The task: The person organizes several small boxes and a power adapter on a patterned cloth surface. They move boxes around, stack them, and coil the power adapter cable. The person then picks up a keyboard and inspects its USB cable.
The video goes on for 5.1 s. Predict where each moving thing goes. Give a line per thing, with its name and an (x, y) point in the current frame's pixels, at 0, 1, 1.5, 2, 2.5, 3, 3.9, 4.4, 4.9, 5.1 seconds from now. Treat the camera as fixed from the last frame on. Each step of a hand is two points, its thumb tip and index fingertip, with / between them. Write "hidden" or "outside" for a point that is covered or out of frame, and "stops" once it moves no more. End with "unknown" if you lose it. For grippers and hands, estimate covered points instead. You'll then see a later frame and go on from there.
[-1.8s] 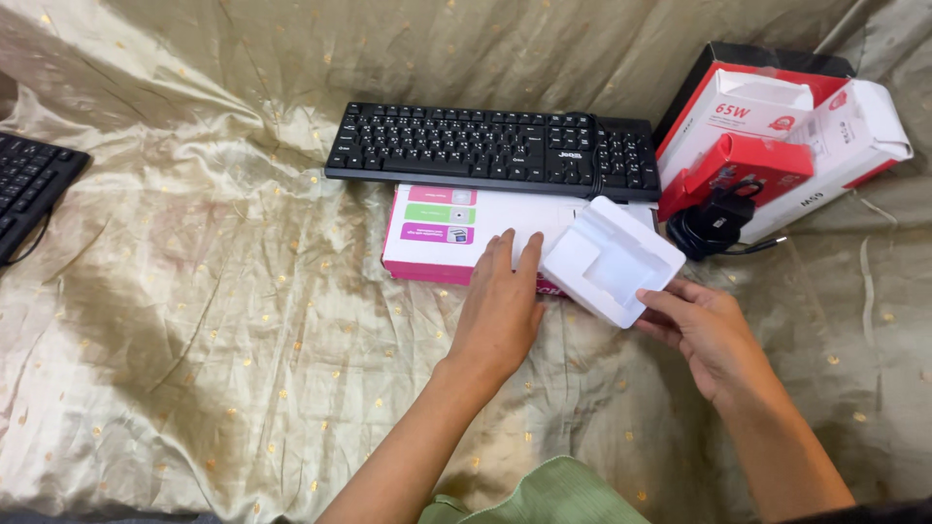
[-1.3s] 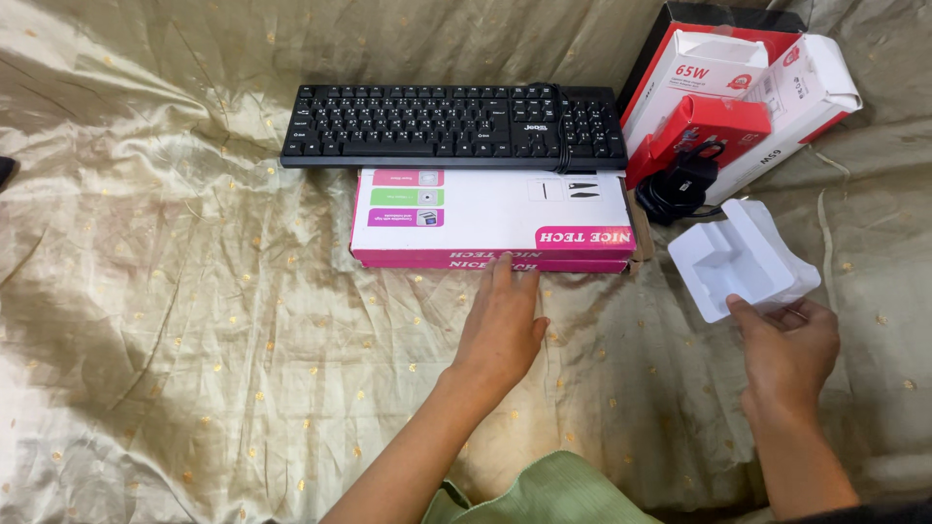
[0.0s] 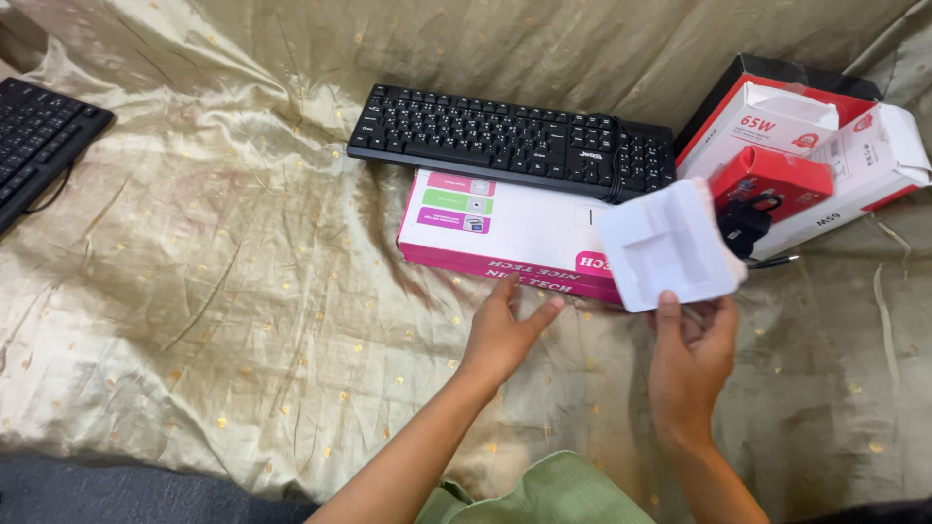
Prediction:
white plastic packaging tray: (667, 245) (281, 236) (293, 198) (283, 158) (291, 125) (297, 135) (220, 107) (218, 116) stops
left hand: (551, 305)/(515, 278) (306, 242)/(311, 255) (323, 203)/(317, 218) (315, 167)/(303, 181) (324, 147)/(309, 155) (286, 150)/(271, 163) (251, 140)/(237, 146) (325, 183)/(328, 182) (415, 227)/(394, 224) (413, 224)/(393, 219)
right hand: (668, 299)/(695, 280) (504, 309)/(503, 318) (488, 318)/(492, 318) (487, 319)/(490, 319) (485, 317)/(490, 316) (485, 312)/(488, 313) (487, 312)/(492, 313) (491, 318)/(495, 318) (618, 264)/(607, 273) (670, 244)/(657, 252)

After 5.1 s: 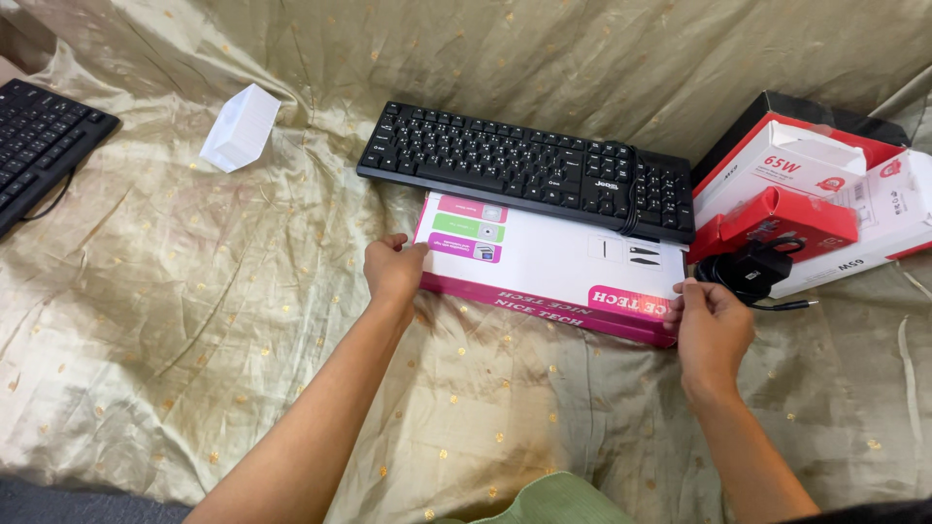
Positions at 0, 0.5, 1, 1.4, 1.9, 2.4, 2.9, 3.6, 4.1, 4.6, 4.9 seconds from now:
black Jedel keyboard with wrapped USB cable: (526, 169) (526, 169) (534, 172) (536, 181) (538, 199) (513, 219) (513, 217) (518, 219) (523, 222) stops
left hand: (425, 245)/(404, 238) (445, 213)/(432, 207) (479, 235)/(478, 231) (495, 244)/(497, 239) (525, 238)/(529, 251) (504, 247)/(516, 260) (508, 248)/(512, 262) (505, 246)/(517, 259) stops
right hand: (690, 283)/(676, 290) (693, 229)/(702, 220) (687, 206)/(697, 202) (695, 190)/(695, 199) (707, 221)/(693, 237) (689, 247)/(676, 268) (688, 249)/(683, 277) (685, 246)/(676, 269) stops

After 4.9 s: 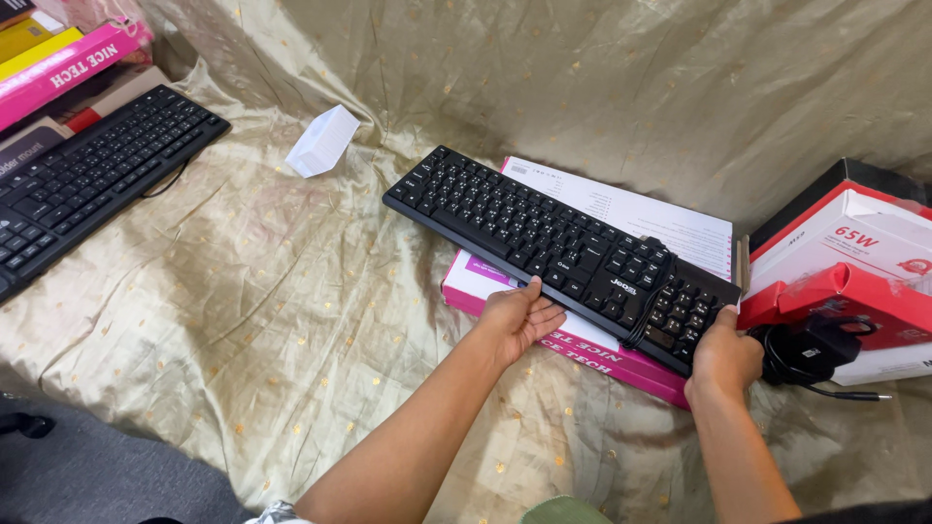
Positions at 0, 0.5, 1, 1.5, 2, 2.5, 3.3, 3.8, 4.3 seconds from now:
black Jedel keyboard with wrapped USB cable: (562, 255) (561, 255) (561, 255) (560, 257) (556, 245) (526, 170) (503, 116) (526, 144) (535, 132)
left hand: (535, 277)/(549, 293) (535, 278)/(550, 292) (536, 277)/(550, 290) (536, 276)/(552, 290) (549, 271)/(556, 285) (601, 249)/(599, 233) (603, 244)/(603, 218) (612, 262)/(612, 234) (622, 259)/(623, 234)
right hand: (732, 307)/(713, 328) (733, 309)/(713, 329) (733, 310)/(713, 330) (731, 311)/(713, 331) (741, 314)/(704, 337) (758, 285)/(720, 278) (730, 156)/(718, 169) (728, 157)/(718, 166) (752, 155)/(740, 175)

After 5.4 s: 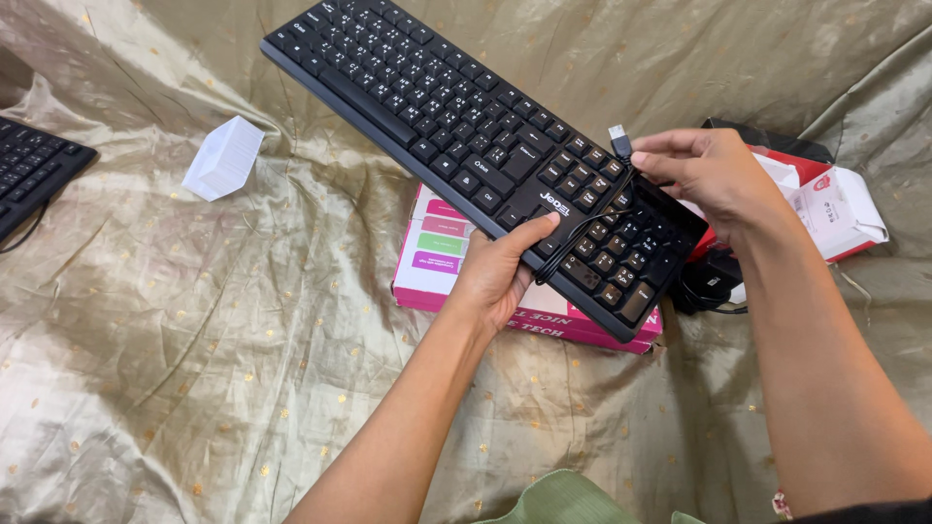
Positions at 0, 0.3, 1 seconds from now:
right hand: (641, 159)/(632, 149) (642, 158)/(630, 121) (636, 177)/(625, 155)

